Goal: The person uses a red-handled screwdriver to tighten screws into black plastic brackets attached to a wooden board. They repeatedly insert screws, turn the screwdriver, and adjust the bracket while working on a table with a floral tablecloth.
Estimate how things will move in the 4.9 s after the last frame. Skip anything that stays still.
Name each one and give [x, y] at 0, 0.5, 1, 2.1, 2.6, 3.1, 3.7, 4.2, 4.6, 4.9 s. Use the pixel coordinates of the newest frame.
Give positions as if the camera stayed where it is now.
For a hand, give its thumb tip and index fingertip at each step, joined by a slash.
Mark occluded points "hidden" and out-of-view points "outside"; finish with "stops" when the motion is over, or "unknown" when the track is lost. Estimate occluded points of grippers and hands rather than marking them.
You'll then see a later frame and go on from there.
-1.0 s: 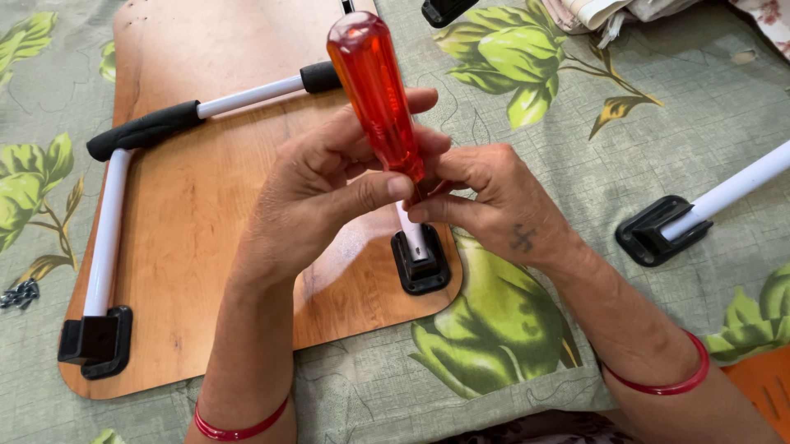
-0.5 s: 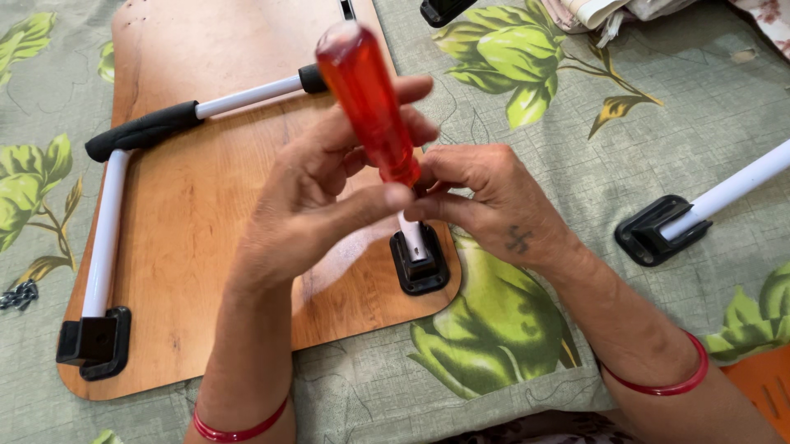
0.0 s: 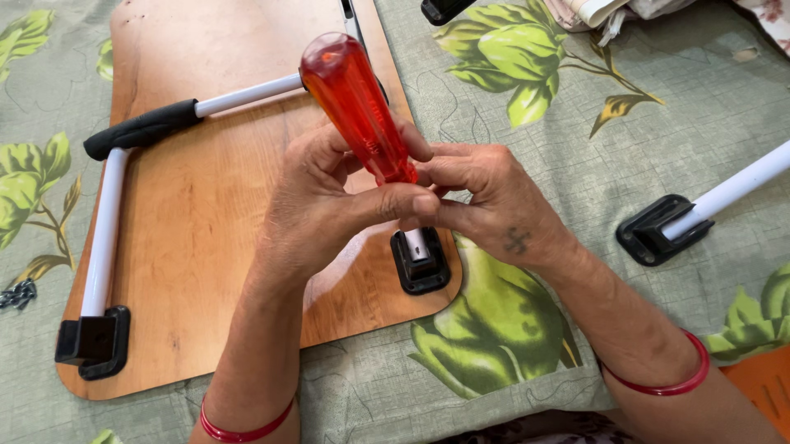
red-handled screwdriver: [385, 155] [383, 160] [379, 152] [398, 140] [403, 143] [387, 153] [389, 151] [388, 140] [386, 144] [392, 158]
left hand: [434, 201]/[425, 145] [423, 209]/[419, 153] [409, 198]/[399, 130] [385, 179]/[398, 119] [390, 182]/[402, 109] [426, 199]/[402, 116] [420, 208]/[410, 129] [414, 198]/[400, 127] [405, 192]/[392, 111] [428, 209]/[413, 144]

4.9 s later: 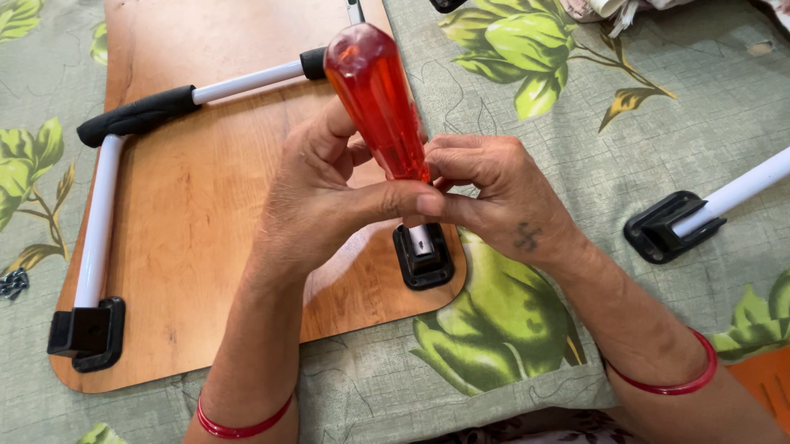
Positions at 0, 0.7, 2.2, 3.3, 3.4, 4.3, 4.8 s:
red-handled screwdriver: [400, 153] [427, 136] [472, 129] [459, 124] stops
white U-shaped table leg with black brackets: [247, 81] [247, 81] [260, 90] [255, 84] [252, 85] [214, 58] [218, 62]
left hand: [437, 205]/[422, 139] [426, 184]/[412, 98] [424, 276]/[420, 225] [420, 274]/[453, 215] [423, 267]/[451, 214] [417, 237]/[440, 187] [420, 239]/[440, 191]
right hand: [406, 209]/[403, 193] [420, 204]/[404, 173] [473, 170]/[488, 176] [448, 193]/[435, 184] [444, 195]/[431, 186] [445, 177]/[436, 182] [447, 177]/[435, 180]

